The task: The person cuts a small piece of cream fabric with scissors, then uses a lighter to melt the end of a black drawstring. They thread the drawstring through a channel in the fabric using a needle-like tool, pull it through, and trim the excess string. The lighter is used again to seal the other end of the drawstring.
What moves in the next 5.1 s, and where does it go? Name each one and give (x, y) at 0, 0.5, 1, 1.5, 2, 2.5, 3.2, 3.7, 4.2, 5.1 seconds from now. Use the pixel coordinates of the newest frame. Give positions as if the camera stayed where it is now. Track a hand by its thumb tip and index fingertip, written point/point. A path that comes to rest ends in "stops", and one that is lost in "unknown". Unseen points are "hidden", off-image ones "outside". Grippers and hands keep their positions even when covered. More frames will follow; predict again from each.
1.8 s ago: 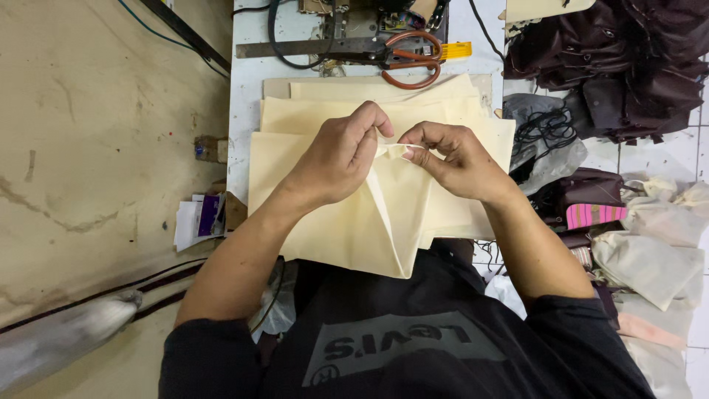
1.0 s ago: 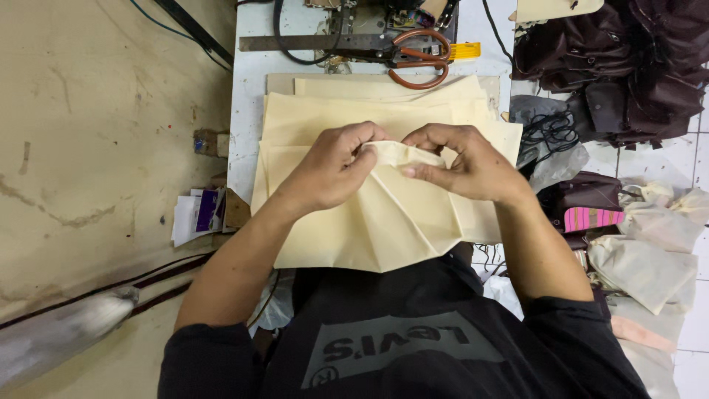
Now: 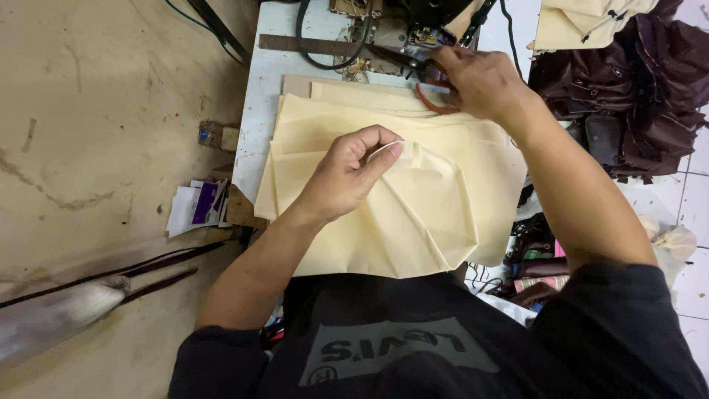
cream fabric pouch: (382, 211) (385, 212) (389, 217) (388, 219) (393, 218) (402, 214) (406, 214) (407, 212) (410, 210) (386, 228)
red-handled scissors: (423, 72) (488, 214) (484, 213) (483, 211) (523, 230) (479, 251) (465, 251) (469, 249) (466, 246) (494, 251)
left hand: (400, 148)/(402, 157) (410, 146)/(420, 137) (415, 154)/(423, 143) (416, 155)/(423, 144) (415, 159)/(422, 152) (428, 168)/(438, 158) (430, 172)/(437, 158) (439, 169)/(447, 163) (442, 170)/(450, 170) (441, 180)/(446, 186)
right hand: (444, 97)/(437, 55) (491, 239)/(492, 205) (471, 229)/(484, 205) (472, 224)/(485, 201) (503, 255)/(522, 218) (524, 270)/(448, 260) (503, 278)/(430, 258) (515, 264)/(436, 260) (499, 275)/(433, 255) (537, 270)/(460, 260)

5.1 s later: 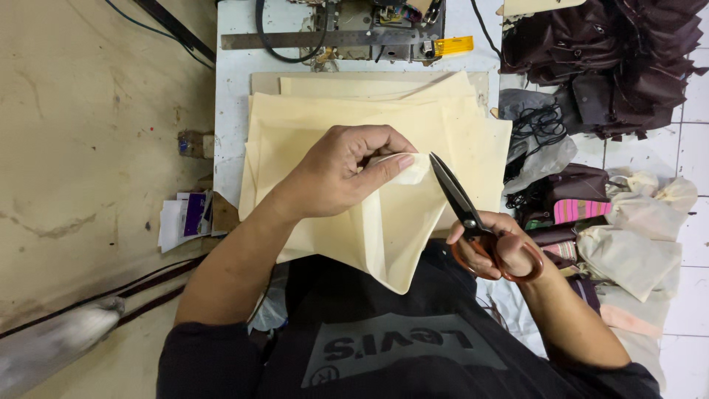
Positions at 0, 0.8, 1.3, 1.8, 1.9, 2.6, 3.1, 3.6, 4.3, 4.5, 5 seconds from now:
cream fabric pouch: (360, 216) (324, 213) (324, 218) (326, 213) (334, 214) (387, 220) (390, 221) (394, 223) (398, 226) (399, 226) (402, 220)
red-handled scissors: (472, 226) (500, 225) (503, 226) (497, 228) (500, 227) (509, 209) (512, 207) (513, 207) (509, 212) (507, 215) (516, 199)
left hand: (409, 160)/(416, 166) (406, 191)/(393, 202) (404, 205)/(378, 212) (409, 185)/(393, 191) (411, 174)/(402, 183) (419, 176)/(418, 185) (421, 181)/(424, 189) (426, 183)/(431, 192) (434, 187)/(439, 188) (435, 188)/(440, 189) (429, 176)/(437, 179)
right hand: (521, 240)/(446, 239) (543, 236)/(486, 246) (557, 234)/(489, 248) (511, 262)/(481, 224) (504, 250)/(483, 218) (498, 231)/(511, 184) (498, 225)/(516, 183) (498, 225)/(518, 185) (487, 237)/(513, 189) (483, 235)/(512, 193) (491, 230)/(516, 186)

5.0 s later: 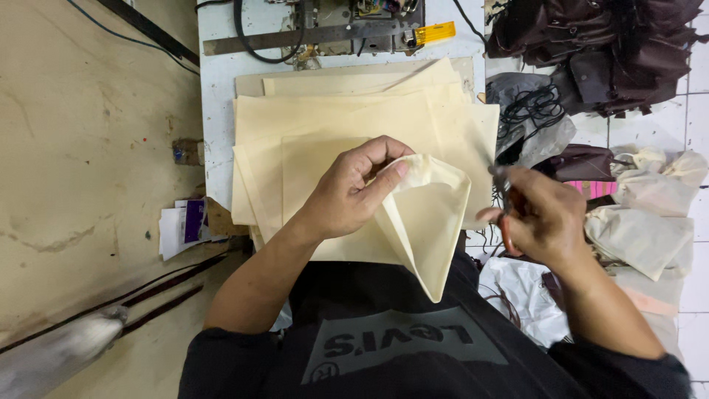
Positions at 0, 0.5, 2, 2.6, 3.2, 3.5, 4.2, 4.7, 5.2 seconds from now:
cream fabric pouch: (382, 213) (373, 211) (373, 184) (373, 183) (364, 193) (366, 195) (366, 197) (361, 198) (355, 208)
red-handled scissors: (501, 183) (473, 135) (454, 218) (443, 216) (464, 215) (465, 217) (469, 217) (491, 219) (473, 220)
left hand: (405, 166)/(414, 169) (402, 162)/(400, 158) (399, 137)/(407, 135) (396, 142)/(407, 151) (396, 146)/(408, 149) (399, 149)/(411, 152) (398, 149)/(410, 154) (396, 153)/(399, 159) (401, 163)/(405, 168)
right hand: (477, 216)/(499, 170) (436, 159)/(450, 141) (496, 226)/(436, 237) (462, 239)/(426, 227) (497, 241)/(445, 234) (501, 240)/(446, 234) (497, 243)/(454, 236) (522, 247)/(473, 238) (505, 247)/(458, 241)

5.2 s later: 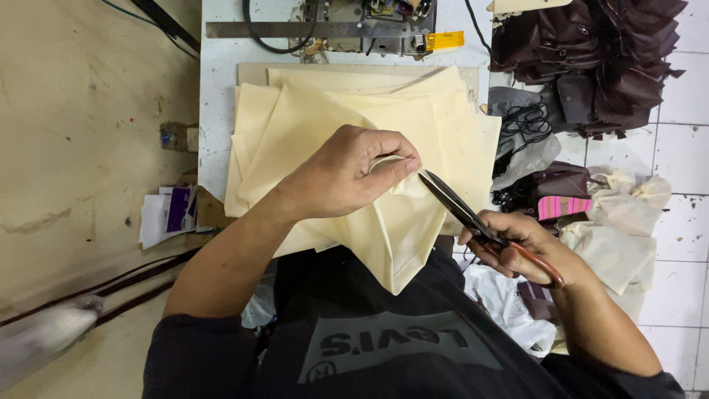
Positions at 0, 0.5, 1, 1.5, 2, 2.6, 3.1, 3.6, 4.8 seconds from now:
cream fabric pouch: (366, 208) (367, 211) (335, 211) (327, 208) (328, 205) (337, 207) (385, 202) (392, 202) (390, 200)
red-handled scissors: (480, 228) (481, 228) (494, 230) (498, 225) (487, 219) (489, 215) (491, 208) (488, 208) (479, 206)
left hand: (417, 166)/(418, 172) (417, 168)/(418, 176) (412, 175)/(396, 190) (407, 188)/(386, 198) (407, 180)/(391, 187) (411, 176)/(394, 189) (417, 157)/(421, 163) (420, 157)/(419, 156) (409, 152)/(403, 145)
right hand: (513, 257)/(461, 248) (503, 253)/(465, 248) (523, 252)/(480, 250) (514, 252)/(484, 244) (475, 249)/(489, 203) (480, 232)/(491, 196) (476, 223)/(497, 189) (486, 221)/(493, 190) (466, 221)/(479, 193)

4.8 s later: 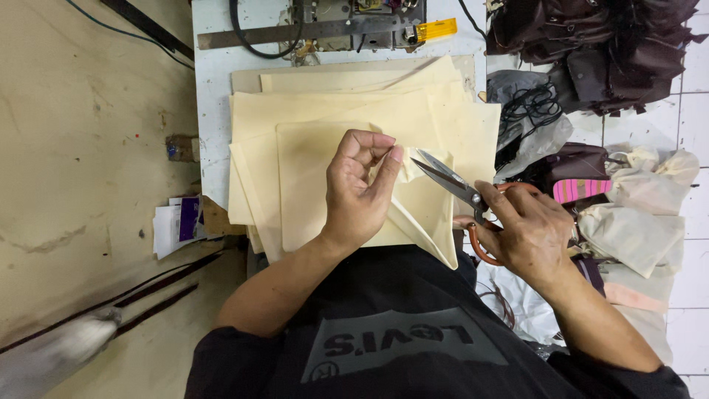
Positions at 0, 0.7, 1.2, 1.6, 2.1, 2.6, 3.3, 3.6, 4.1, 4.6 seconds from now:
cream fabric pouch: (382, 199) (382, 196) (361, 185) (359, 185) (362, 186) (364, 187) (347, 179) (250, 208) (273, 163) (306, 161)
red-handled scissors: (476, 198) (462, 194) (469, 100) (453, 176) (442, 185) (442, 186) (464, 93) (424, 11) (449, 17) (427, 8)
black drawstring: (471, 20) (471, 20) (471, 20) (471, 20) (471, 20) (471, 20) (471, 20) (471, 20) (471, 20) outside
left hand: (398, 151)/(391, 143) (394, 149)/(385, 140) (364, 141)/(354, 124) (363, 140)/(350, 121) (378, 150)/(362, 134) (379, 149)/(364, 133) (338, 146)/(326, 129) (159, 181)/(128, 175) (364, 162)/(376, 154) (392, 144)/(402, 138)
right hand: (464, 215)/(475, 185) (447, 209)/(458, 183) (453, 128)/(468, 100) (433, 201)/(441, 166) (420, 203)/(433, 176) (421, 204)/(436, 177) (451, 111)/(464, 88) (419, 34)/(433, 20) (441, 39)/(459, 40) outside

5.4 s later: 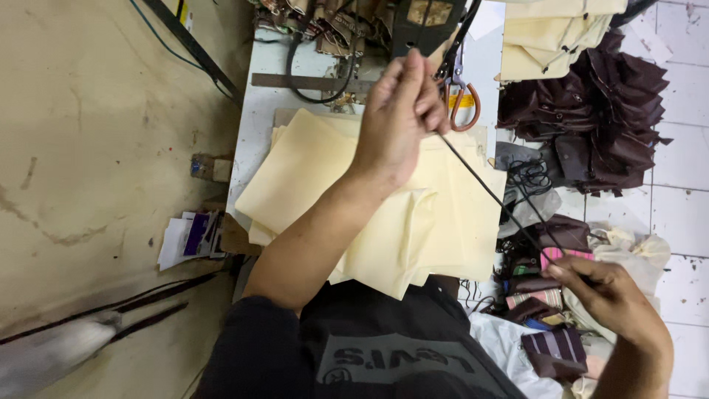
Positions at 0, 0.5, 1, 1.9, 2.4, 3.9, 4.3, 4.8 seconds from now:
red-handled scissors: (456, 84) (456, 84) (456, 84) (460, 70) (482, 35) (491, 62) stops
black drawstring: (493, 194) (441, 200) (464, 203) (431, 176) (435, 187) (440, 219) stops
yellow lighter: (461, 100) (461, 100) (461, 100) (461, 100) (461, 100) (452, 182) (436, 189) (430, 187)
left hand: (413, 62)/(429, 81) (356, 68)/(372, 90) (377, 140)/(386, 138) (308, 161)/(315, 148) (334, 166)/(338, 149) (401, 186)/(406, 184) stops
right hand: (552, 274)/(547, 280) (561, 325)/(562, 338) (450, 225)/(437, 233) (453, 107)/(467, 80) (478, 65)/(484, 48) (452, 185)/(433, 177) (437, 178)/(426, 204) (438, 172)/(421, 200)

